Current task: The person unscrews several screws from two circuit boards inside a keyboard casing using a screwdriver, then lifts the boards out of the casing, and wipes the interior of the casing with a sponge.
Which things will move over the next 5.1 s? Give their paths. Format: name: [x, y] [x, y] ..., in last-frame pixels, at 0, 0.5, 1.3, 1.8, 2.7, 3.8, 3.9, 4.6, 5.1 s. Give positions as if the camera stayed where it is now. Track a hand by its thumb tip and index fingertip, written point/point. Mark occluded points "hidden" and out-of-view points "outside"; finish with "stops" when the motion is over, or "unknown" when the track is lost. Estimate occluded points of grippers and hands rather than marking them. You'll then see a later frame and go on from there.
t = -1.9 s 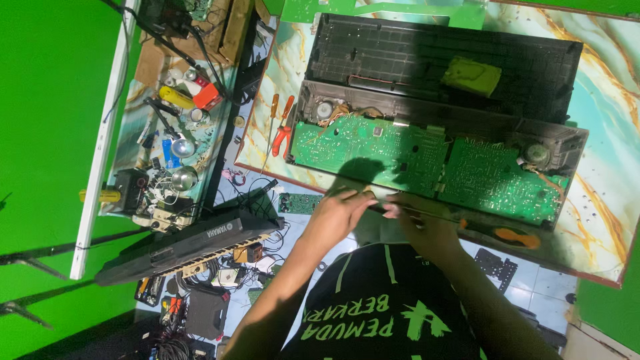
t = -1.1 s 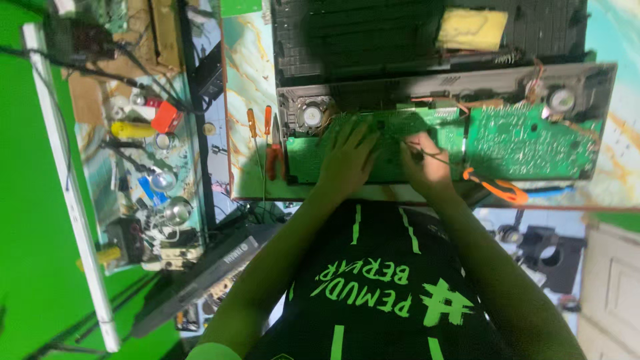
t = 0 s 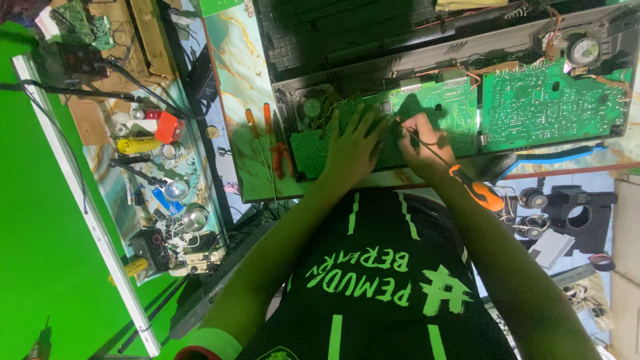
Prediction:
orange and black screwdriver: [454, 170] [456, 154] [400, 127] [407, 128] [378, 125] [374, 118] [378, 125] [379, 112] [402, 113]
left hand: [382, 145]/[389, 116] [379, 146]/[388, 112] [394, 133]/[401, 112] [395, 134]/[399, 116] [380, 133]/[384, 104] [377, 131]/[379, 102] [380, 132]/[382, 100] [381, 126]/[384, 96] [393, 123]/[390, 84]
right hand: [403, 135]/[407, 128] [405, 134]/[408, 123] [387, 134]/[390, 126] [393, 124]/[403, 115] [370, 145]/[369, 126] [373, 138]/[365, 113] [385, 144]/[372, 124] [377, 143]/[375, 90] [388, 123]/[360, 73]

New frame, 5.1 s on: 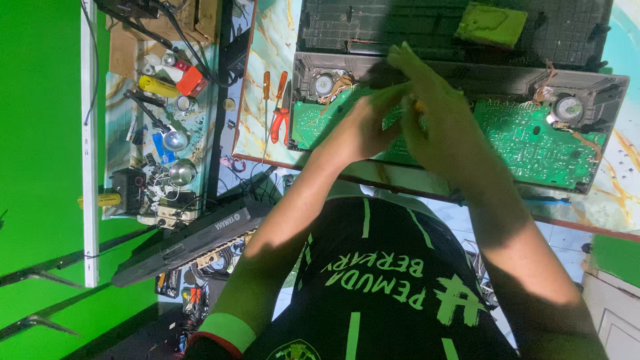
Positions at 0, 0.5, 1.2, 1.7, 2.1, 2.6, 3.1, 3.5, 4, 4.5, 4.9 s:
orange and black screwdriver: [417, 107] [413, 97] [413, 107] [459, 138] [447, 141] [455, 150] [447, 131] [430, 142] [454, 134] [458, 122] [543, 166]
left hand: [403, 123]/[413, 85] [405, 107]/[412, 90] [405, 118]/[409, 110] [378, 129]/[377, 115] [380, 135]/[379, 119] [381, 130]/[376, 116] [383, 117]/[378, 107] [368, 119]/[370, 107] [364, 120]/[364, 109] [407, 121]/[411, 108] [508, 158]/[511, 149]
right hand: [405, 103]/[399, 47] [416, 117]/[410, 81] [438, 114]/[429, 89] [417, 129]/[416, 125] [413, 131]/[413, 124] [422, 147]/[413, 133] [407, 125]/[409, 115] [393, 133]/[393, 122] [408, 127]/[407, 124] [403, 132]/[403, 136] [484, 183]/[495, 166]

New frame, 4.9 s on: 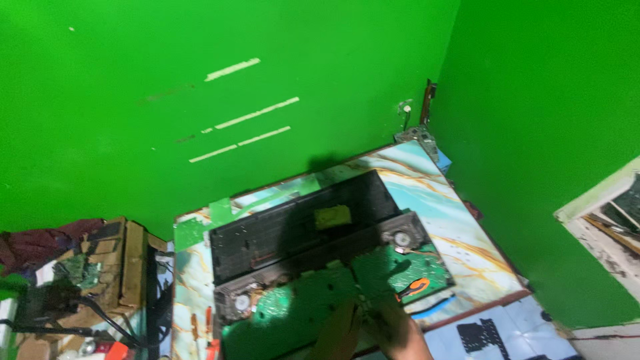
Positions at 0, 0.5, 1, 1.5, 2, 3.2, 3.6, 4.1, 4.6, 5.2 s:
orange and black screwdriver: [399, 297] [514, 325] [518, 321] [495, 258] [502, 257] [514, 265] [513, 265] [533, 277] [462, 305] [415, 321]
left hand: [370, 302]/[372, 294] [455, 327]/[454, 319] [469, 315]/[471, 317] [488, 293]/[495, 311] [502, 289]/[501, 286] [522, 305]/[519, 298] [520, 306]/[522, 303] [527, 306]/[525, 308] outside outside
right hand: [373, 327]/[372, 310] [473, 341]/[468, 324] [481, 341]/[478, 320] [500, 308]/[496, 301] [507, 289]/[508, 287] [514, 266]/[513, 262] [517, 267]/[517, 263] [515, 290]/[509, 297] [450, 328]/[446, 336] outside

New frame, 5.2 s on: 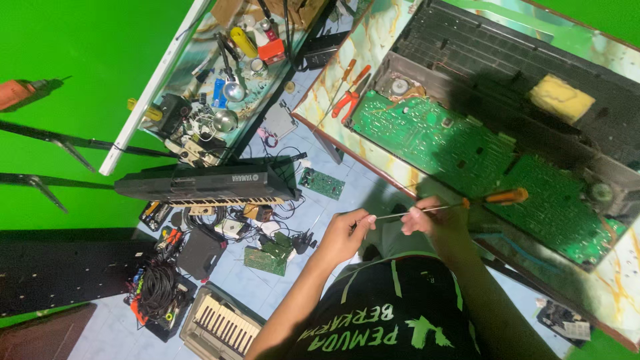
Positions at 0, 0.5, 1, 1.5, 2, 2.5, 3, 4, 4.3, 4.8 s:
orange and black screwdriver: [465, 203] [462, 170] [462, 189] [447, 207] [442, 216] [412, 207] [394, 186] [399, 151] [395, 144] [400, 133]
left hand: [372, 217]/[371, 227] [372, 183]/[372, 191] [380, 176]/[379, 178] [377, 171]/[387, 160] [385, 172]/[385, 164] [390, 172]/[393, 160] [400, 174]/[427, 167] [394, 159]/[406, 143] [386, 161]/[400, 141] [387, 148]/[400, 130]
right hand: [411, 209]/[410, 210] [403, 178]/[395, 180] [397, 177]/[395, 174] [404, 180]/[406, 180] [403, 182]/[403, 182] [393, 184]/[393, 182] [383, 184]/[383, 186] [389, 146]/[403, 136] [382, 147]/[401, 118] [391, 135]/[410, 126]

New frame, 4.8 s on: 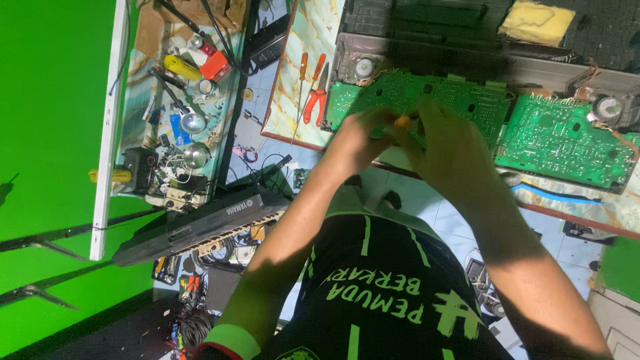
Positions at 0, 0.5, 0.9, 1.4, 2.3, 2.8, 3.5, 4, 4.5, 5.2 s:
orange and black screwdriver: [401, 123] [387, 128] [386, 121] [395, 120] [400, 125] [389, 124] [395, 129] [398, 120] [399, 124] [430, 121]
left hand: [391, 140]/[397, 116] [380, 141]/[395, 116] [386, 133]/[390, 112] [389, 141]/[395, 116] [390, 144]/[392, 118] [382, 143]/[392, 115] [392, 143]/[398, 119] [393, 133]/[395, 115] [403, 135]/[396, 120] [376, 145]/[375, 123]
right hand: [396, 135]/[413, 115] [381, 141]/[381, 116] [374, 133]/[381, 99] [385, 129]/[390, 94] [384, 130]/[398, 116] [384, 139]/[384, 107] [379, 145]/[394, 116] [391, 129]/[394, 98] [409, 142]/[407, 130] [397, 133]/[396, 131]

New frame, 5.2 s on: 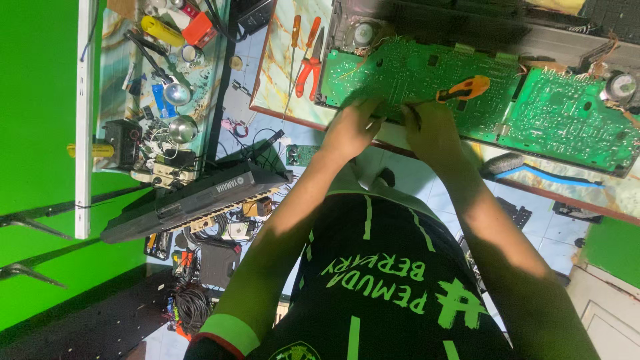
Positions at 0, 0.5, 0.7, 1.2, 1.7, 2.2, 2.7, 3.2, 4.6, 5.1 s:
orange and black screwdriver: [441, 96] [436, 96] [437, 97] [441, 103] [443, 65] [442, 68] [550, 119] outside outside outside
left hand: [381, 121]/[381, 97] [388, 119]/[390, 108] [387, 119]/[390, 111] [379, 118]/[383, 109] [415, 114]/[422, 102] [438, 114]/[435, 110] [523, 149]/[509, 155] outside/[638, 183] outside outside
right hand: [405, 108]/[403, 105] [402, 109]/[400, 105] [402, 110]/[400, 106] [402, 110]/[400, 107] [399, 126]/[398, 118] [428, 145]/[430, 137] [532, 165]/[544, 152] outside outside outside

